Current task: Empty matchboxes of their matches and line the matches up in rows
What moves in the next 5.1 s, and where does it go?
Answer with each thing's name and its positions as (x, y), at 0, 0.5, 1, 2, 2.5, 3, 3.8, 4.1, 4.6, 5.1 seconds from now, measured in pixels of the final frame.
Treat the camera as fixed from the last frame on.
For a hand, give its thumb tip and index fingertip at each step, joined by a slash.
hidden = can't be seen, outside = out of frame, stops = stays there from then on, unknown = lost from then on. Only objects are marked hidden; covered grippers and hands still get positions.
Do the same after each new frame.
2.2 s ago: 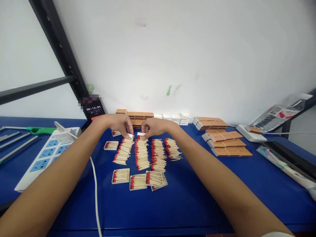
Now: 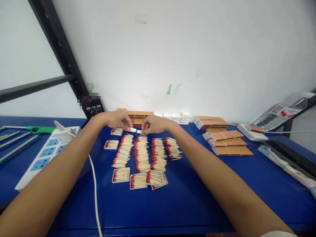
white matchbox tray: (131, 130) (130, 132) (132, 125) (132, 124) (132, 124) (132, 125) (134, 124) (132, 122) stops
white matchbox tray: (140, 132) (142, 133) (144, 131) (159, 134) (156, 135) (155, 138) (170, 130) stops
left hand: (131, 132)/(132, 130) (130, 134)/(132, 132) (136, 127)/(134, 126) (135, 127)/(134, 125) (136, 127)/(134, 125) (137, 128)/(134, 126) (137, 126)/(138, 124) (135, 124)/(135, 122) stops
right hand: (142, 135)/(144, 133) (144, 134)/(143, 134) (149, 130)/(144, 130) (160, 138)/(160, 132) (159, 143)/(158, 133) (160, 146)/(156, 135) (172, 131)/(174, 130) (152, 128)/(150, 129) (147, 133)/(148, 133) (146, 135)/(146, 138)

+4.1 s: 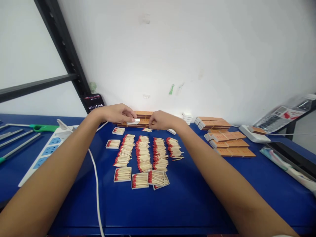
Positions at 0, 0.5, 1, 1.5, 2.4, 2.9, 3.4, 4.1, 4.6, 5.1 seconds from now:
white matchbox tray: (134, 121) (133, 120) (133, 122) (134, 122) (135, 123) (151, 119) (184, 135) (182, 134) hidden hidden
small bunch of red-tipped matches: (147, 130) (145, 131) (146, 135) (145, 136) (144, 137) hidden hidden hidden hidden hidden
left hand: (137, 124)/(137, 122) (135, 123)/(136, 121) (137, 124)/(137, 121) (137, 124)/(137, 122) (138, 125)/(140, 121) (144, 115)/(142, 105) (138, 108)/(139, 99) (139, 106)/(139, 101) (138, 107)/(137, 102) (138, 108)/(138, 103)
right hand: (154, 128)/(152, 129) (149, 132)/(149, 133) (147, 134)/(148, 138) (147, 136)/(145, 138) (145, 128)/(147, 127) (152, 116)/(153, 117) (185, 131)/(187, 133) (178, 131)/(181, 129) (166, 111)/(168, 106) (164, 112)/(166, 109)

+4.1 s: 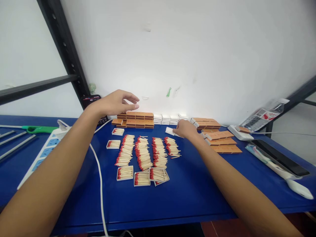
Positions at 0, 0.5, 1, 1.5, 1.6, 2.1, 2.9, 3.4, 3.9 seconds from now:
right hand: (175, 131)/(177, 130) (163, 112)/(165, 108) (162, 113)/(164, 110) (163, 111)/(165, 111) (164, 114)/(165, 114) (161, 117)/(164, 114) (158, 116)/(159, 116) (169, 117)/(169, 117) (165, 116)/(165, 118)

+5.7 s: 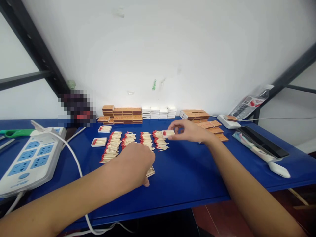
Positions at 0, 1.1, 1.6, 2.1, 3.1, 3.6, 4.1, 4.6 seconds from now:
white matchbox tray: (168, 134) (163, 146) (162, 145) (167, 139) (179, 134) stops
white matchbox tray: (150, 172) (150, 172) (150, 172) (150, 172) (147, 175) (167, 161) (164, 148) (169, 144)
left hand: (146, 183)/(143, 172) (161, 145)/(158, 146) (160, 148)/(159, 138) (164, 151)/(165, 131) (146, 134)/(146, 131) (163, 153)/(162, 145) (162, 148)/(165, 138) (166, 157)/(169, 133)
right hand: (168, 141)/(169, 135) (165, 145)/(165, 150) (164, 150)/(161, 141) (168, 144)/(166, 138) (150, 187)/(146, 172) (171, 166)/(164, 162) (167, 153)/(162, 143) (171, 150)/(169, 138)

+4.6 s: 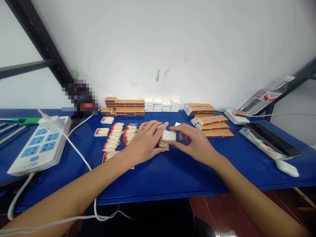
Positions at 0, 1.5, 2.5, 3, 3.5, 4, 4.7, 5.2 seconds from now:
white matchbox tray: (169, 136) (182, 138) stops
white matchbox tray: hidden (161, 157) (167, 141) (191, 153) (185, 145) stops
white matchbox tray: (109, 157) (109, 157) (109, 157) (109, 157) (108, 158) (108, 159) (141, 176) (143, 155)
left hand: (166, 149)/(169, 125) (159, 138)/(163, 130) (167, 154)/(171, 127) (168, 155)/(174, 128) (164, 146)/(167, 121) (127, 110)/(128, 107) (140, 125)/(143, 122) (136, 141)/(150, 115)
right hand: (171, 142)/(170, 130) (163, 164)/(155, 156) (170, 148)/(166, 133) (192, 156)/(188, 153) (185, 150)/(183, 145) (103, 172)/(109, 158) (140, 183)/(138, 175) (146, 153)/(141, 147)

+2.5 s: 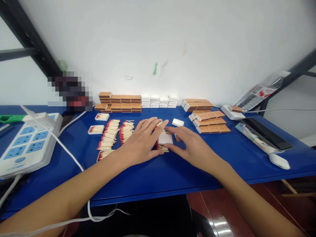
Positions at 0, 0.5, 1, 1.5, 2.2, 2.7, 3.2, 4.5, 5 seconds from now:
white matchbox tray: (165, 138) (189, 150) (183, 142) stops
white matchbox tray: (104, 155) (104, 155) (103, 157) (102, 159) (138, 175) (140, 153) (142, 152) (175, 159) (171, 161)
left hand: (164, 151)/(169, 123) (166, 152)/(172, 124) (161, 143)/(164, 117) (122, 106)/(123, 103) (137, 122)/(139, 119) (132, 138)/(147, 110) (147, 168)/(158, 123) (135, 156)/(143, 119) (128, 151)/(137, 117)
right hand: (167, 145)/(164, 130) (190, 153)/(186, 149) (183, 147)/(180, 142) (98, 173)/(104, 157) (137, 182)/(136, 174) (144, 151)/(138, 145) (146, 156)/(140, 147) (176, 164)/(175, 151) (172, 166)/(172, 152)

